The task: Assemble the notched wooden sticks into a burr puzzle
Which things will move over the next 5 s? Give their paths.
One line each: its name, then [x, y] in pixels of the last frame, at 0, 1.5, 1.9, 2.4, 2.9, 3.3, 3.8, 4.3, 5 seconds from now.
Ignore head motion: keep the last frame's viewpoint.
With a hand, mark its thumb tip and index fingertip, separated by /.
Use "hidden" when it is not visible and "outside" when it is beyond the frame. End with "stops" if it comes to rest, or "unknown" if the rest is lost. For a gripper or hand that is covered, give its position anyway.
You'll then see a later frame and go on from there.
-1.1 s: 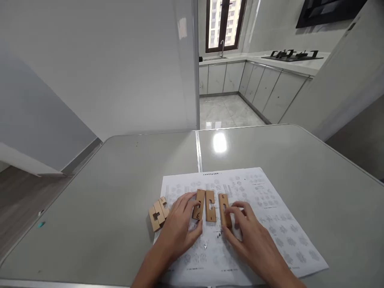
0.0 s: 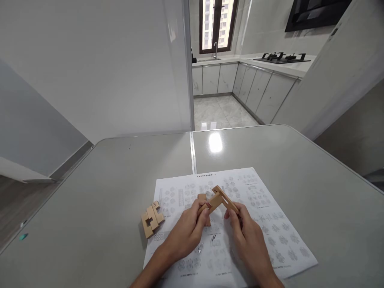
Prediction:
dark slotted wooden slat: [226, 201] [227, 198] [224, 200] [224, 200] [223, 200] [225, 206] [225, 205] [222, 206] [218, 210]
left hand: [208, 209]/[210, 215] [211, 201]/[212, 211] [209, 201]/[208, 213] [208, 201]/[207, 213] [209, 201]/[207, 213] [211, 203]/[208, 217] [213, 205]/[212, 218] stops
right hand: [231, 210]/[227, 214] [232, 212]/[228, 194] [231, 214]/[225, 194] [229, 215]/[224, 194] [228, 217]/[222, 197] [225, 216]/[222, 196] [226, 216]/[223, 193] [223, 216]/[218, 193] [219, 221]/[211, 197]

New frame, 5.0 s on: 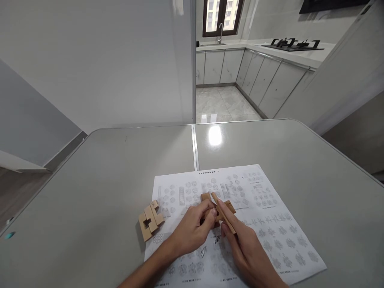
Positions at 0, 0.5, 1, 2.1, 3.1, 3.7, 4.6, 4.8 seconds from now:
dark notched wooden slat: [220, 212] [220, 209] [217, 205] [201, 186] [215, 195] [214, 203] [220, 207] [220, 208]
dark slotted wooden slat: [224, 214] [224, 212] [223, 207] [203, 185] [217, 194] hidden hidden hidden
dark notched wooden slat: [209, 204] [209, 204] [209, 204] [210, 212] [236, 211] [236, 210] [230, 206] [229, 205]
left hand: [218, 208]/[214, 222] [221, 209]/[219, 222] [222, 211]/[224, 213] [200, 192]/[203, 189] [207, 201]/[213, 198] [212, 206]/[217, 203] [216, 212]/[220, 206] [217, 213]/[220, 209]
right hand: [225, 226]/[216, 199] [224, 225]/[221, 197] [226, 223]/[222, 197] [214, 229]/[211, 218] [241, 218]/[235, 215] [241, 222]/[233, 196] [235, 214]/[238, 193] [233, 212]/[238, 193]

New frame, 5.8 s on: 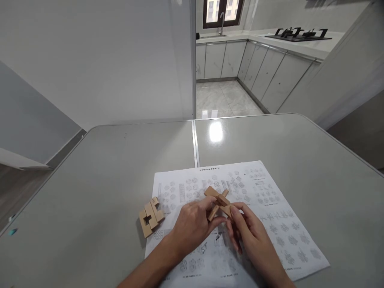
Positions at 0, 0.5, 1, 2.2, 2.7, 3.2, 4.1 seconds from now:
dark notched wooden slat: [217, 206] [227, 206] [226, 208] [225, 239] [234, 223] [239, 212] [264, 175]
dark slotted wooden slat: [221, 209] [225, 200] [223, 199] [222, 222] [231, 217] [233, 212] [267, 172]
dark notched wooden slat: [220, 199] [233, 198] [233, 199] [216, 218] [224, 213] [233, 202] [260, 176]
left hand: [226, 218]/[217, 203] [225, 223]/[214, 201] [225, 221]/[215, 215] [219, 226]/[228, 213] [232, 248]/[224, 190] [218, 222]/[216, 200] [210, 202]/[205, 209]
right hand: [231, 206]/[228, 220] [242, 205]/[240, 218] [239, 208]/[238, 223] [233, 229]/[227, 234] [244, 223]/[235, 226] [244, 219]/[236, 220] [268, 184]/[268, 186]

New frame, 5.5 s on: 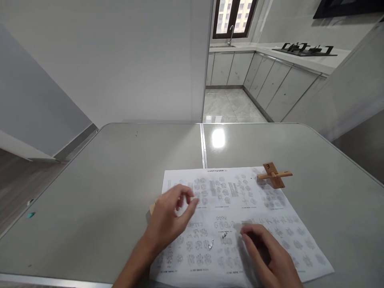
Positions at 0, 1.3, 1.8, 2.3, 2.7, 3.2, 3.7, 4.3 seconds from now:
pale notched wooden stick: [151, 212] [220, 209] [213, 199] [214, 180] [209, 176] [213, 177] [210, 173] [213, 180]
pale notched wooden stick: hidden [227, 205] [226, 207] [236, 178] [223, 167] [217, 178] [214, 177] [212, 180]
left hand: [195, 200]/[192, 203] [228, 221]/[229, 196] [218, 220]/[214, 192] [216, 193]/[211, 168] [213, 188]/[207, 166] [218, 193]/[212, 170] [216, 188]/[209, 168] [219, 196]/[212, 174]
right hand: [246, 238]/[244, 235] [249, 238]/[242, 240] [230, 220]/[227, 213] [239, 183]/[233, 181] [228, 167]/[221, 173] [222, 171]/[217, 180] [220, 174]/[214, 173] [216, 180]/[218, 182]

